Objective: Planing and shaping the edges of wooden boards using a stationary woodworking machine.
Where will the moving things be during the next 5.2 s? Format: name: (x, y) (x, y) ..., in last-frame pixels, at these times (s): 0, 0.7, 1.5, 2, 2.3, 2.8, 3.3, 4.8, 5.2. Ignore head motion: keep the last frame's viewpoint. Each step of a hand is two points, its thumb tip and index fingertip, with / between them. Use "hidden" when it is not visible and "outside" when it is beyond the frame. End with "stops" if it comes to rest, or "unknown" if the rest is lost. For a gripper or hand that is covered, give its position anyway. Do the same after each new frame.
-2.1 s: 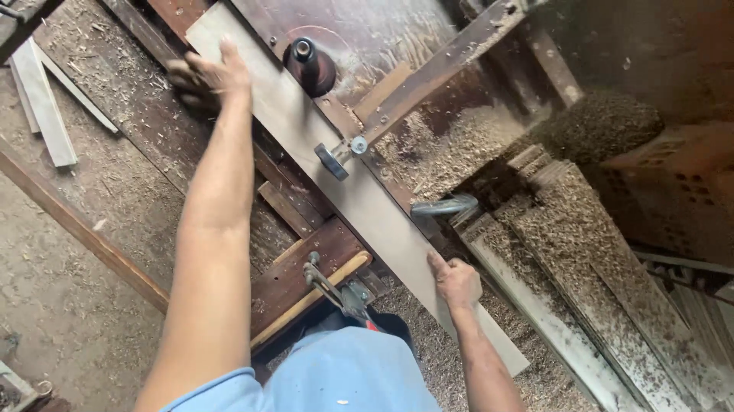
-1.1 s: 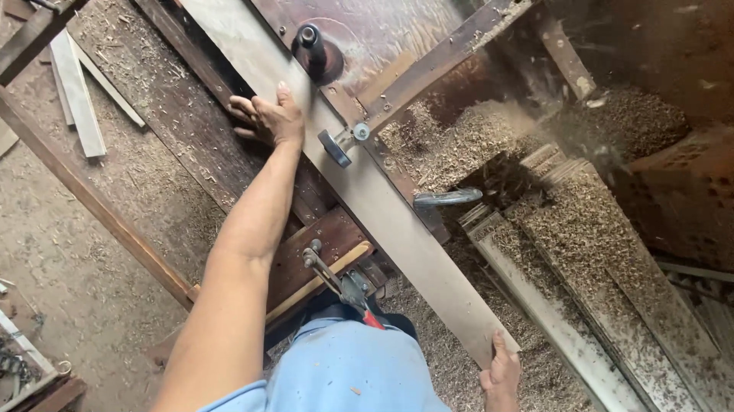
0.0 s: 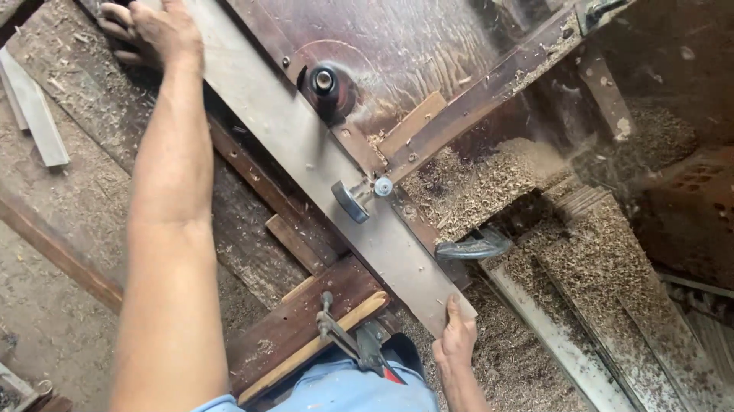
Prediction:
pale wooden board: (292, 132) (307, 147) (259, 98) (250, 63) (218, 53) (232, 56) (188, 17) (156, 102) (276, 328)
left hand: outside/(146, 5) (323, 169)/(294, 180) (262, 99)/(245, 116) (217, 60)/(192, 78) (300, 148)/(255, 154) (274, 111)/(230, 119) (228, 69)/(204, 89) (232, 314)/(246, 305) outside
right hand: (455, 295)/(451, 305) (440, 341)/(458, 326) (371, 315)/(369, 288) (325, 282)/(325, 248) (311, 270)/(312, 236) (283, 246)/(281, 204) (261, 219)/(254, 175) outside/(334, 402) (347, 403)/(333, 393)

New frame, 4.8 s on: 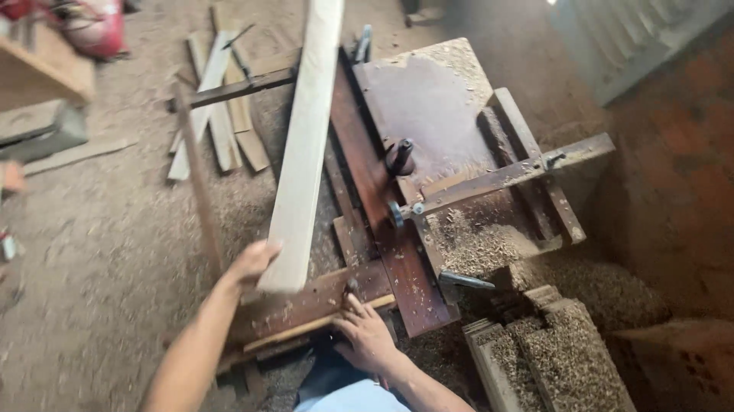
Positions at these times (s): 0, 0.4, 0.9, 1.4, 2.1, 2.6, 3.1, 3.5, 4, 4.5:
pale wooden board: (310, 126) (266, 317) (174, 343) (124, 409) (245, 190) stops
yellowish wooden board with dark knot: (493, 372) (493, 372) (493, 372) (493, 372) (493, 372) (493, 372) (493, 372) (493, 372) (493, 372) outside
left hand: (278, 248)/(285, 253) outside outside outside (167, 307)/(153, 306) outside (285, 388)/(278, 383) (467, 406)/(459, 400) (472, 396)/(460, 367) outside
right hand: (338, 346)/(333, 318) (330, 345)/(326, 326) (283, 348)/(289, 316) (251, 367)/(265, 319) (242, 358)/(265, 315) (233, 368)/(254, 327) outside outside outside outside

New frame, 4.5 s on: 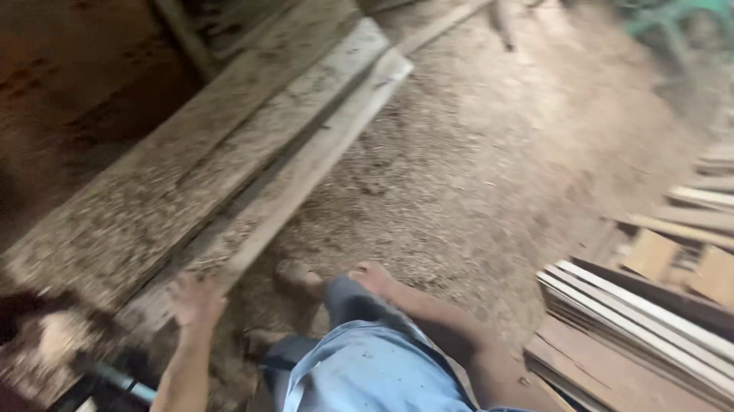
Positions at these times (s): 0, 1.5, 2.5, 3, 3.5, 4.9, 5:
yellowish wooden board with dark knot: (275, 197) (129, 353) outside outside outside outside outside
left hand: (221, 302)/(202, 283) outside outside outside outside outside outside
right hand: (345, 274)/(345, 272) outside outside outside outside outside outside

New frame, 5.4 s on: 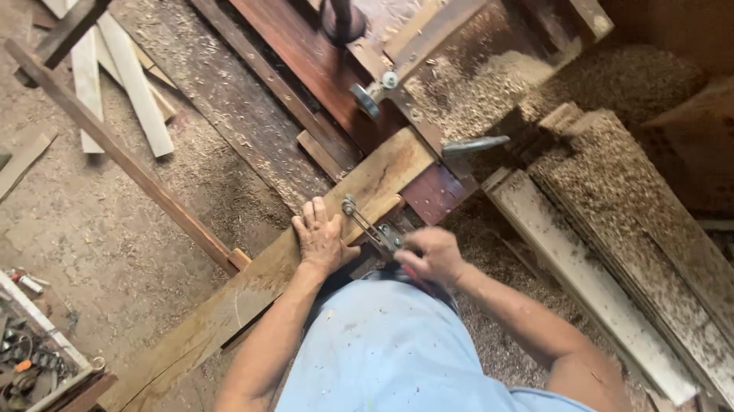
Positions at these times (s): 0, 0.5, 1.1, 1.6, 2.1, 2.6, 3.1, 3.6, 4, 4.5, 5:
yellowish wooden board with dark knot: (262, 275) (229, 202) (187, 147) (189, 135) (182, 133) (177, 132) (163, 143) (143, 164) (146, 160) (164, 288) (281, 366)
reddish wooden sliding carriage: (296, 280) (249, 217) (209, 164) (211, 161) (210, 162) (205, 166) (198, 176) (201, 182) (200, 170) (256, 210) (340, 297)
red-handled toggle clamp: (384, 238) (281, 109) (281, 109) (281, 109) (281, 109) (281, 109) (281, 109) (281, 109) (275, 94) (334, 184) (420, 298)
left hand: (357, 249)/(338, 221) (313, 194)/(294, 156) (277, 151)/(259, 112) (272, 144)/(253, 94) (269, 137)/(250, 93) (266, 132)/(243, 98) (263, 129)/(240, 97) (261, 127)/(244, 79) (260, 120)/(235, 89) (220, 211)/(202, 225) (265, 347)/(268, 350)
right hand: (395, 260)/(401, 243) (311, 141)/(303, 104) (275, 94)/(266, 58) (267, 82)/(260, 48) (267, 79)/(258, 43) (262, 74)/(256, 36) (257, 72)/(248, 34) (269, 80)/(278, 67) (296, 120)/(301, 130) (348, 212)/(356, 213) (439, 350)/(445, 334)

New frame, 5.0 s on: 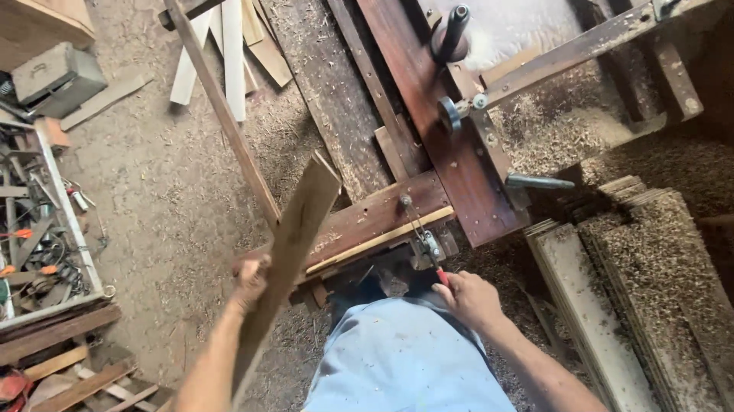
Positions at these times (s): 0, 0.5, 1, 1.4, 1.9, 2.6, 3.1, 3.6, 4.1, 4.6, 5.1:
yellowish wooden board with dark knot: (275, 280) (330, 375) (375, 326) (504, 275) (523, 348) (517, 275) (508, 247) (504, 217) (486, 166) (466, 122) (464, 127)
reddish wooden sliding carriage: (350, 229) (366, 234) stops
red-handled toggle clamp: (427, 243) (442, 244) stops
left hand: (267, 255)/(266, 265) (314, 346)/(316, 345) (357, 369)/(367, 349) (482, 357)/(470, 347) (509, 340)/(503, 349) (461, 211)/(446, 216) (464, 135)/(429, 121) (441, 79)/(418, 90) (424, 21)/(402, 35) outside outside
right hand: (433, 284)/(442, 274) (394, 367)/(402, 367) outside/(431, 392) (511, 397)/(509, 386) (556, 411)/outside (560, 326)/(562, 345) (563, 338)/(574, 362) (561, 310)/(573, 336) (541, 256)/(555, 284) (529, 220)/(544, 249) (523, 208)/(537, 239)

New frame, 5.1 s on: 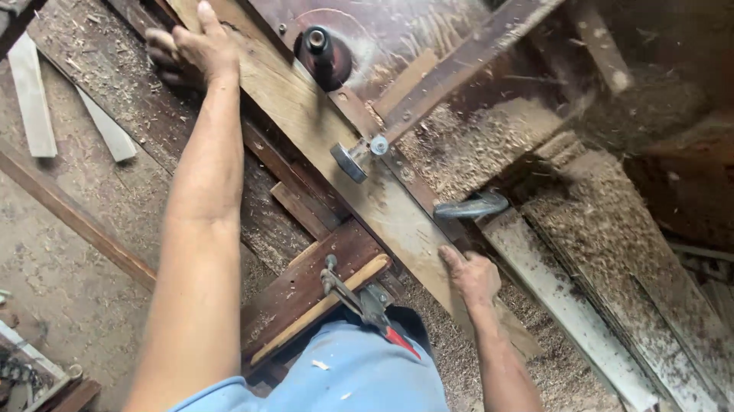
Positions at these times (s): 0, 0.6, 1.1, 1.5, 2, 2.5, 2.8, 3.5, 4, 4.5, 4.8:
yellowish wooden board with dark knot: (350, 181) (370, 203) (338, 169) (305, 135) (283, 104) (285, 116) (280, 135) (255, 91) (240, 77) (215, 53) (217, 63)
left hand: (207, 6)/(193, 31) (308, 128)/(277, 142) (274, 94)/(247, 108) (224, 46)/(203, 63) outside/(161, 3) (270, 102)/(242, 113) (311, 158)/(280, 168) (271, 100)/(240, 110) (238, 67)/(215, 81) (271, 95)/(233, 108) (266, 88)/(228, 101)
right hand: (440, 250)/(463, 276) (523, 344)/(520, 344) (510, 320)/(489, 315) (483, 290)/(467, 294) (452, 259)/(435, 265) (438, 274)/(447, 264) (392, 306)/(397, 287) (358, 257)/(353, 239) (328, 238)/(323, 222) (317, 220)/(308, 205) (284, 221)/(285, 192)

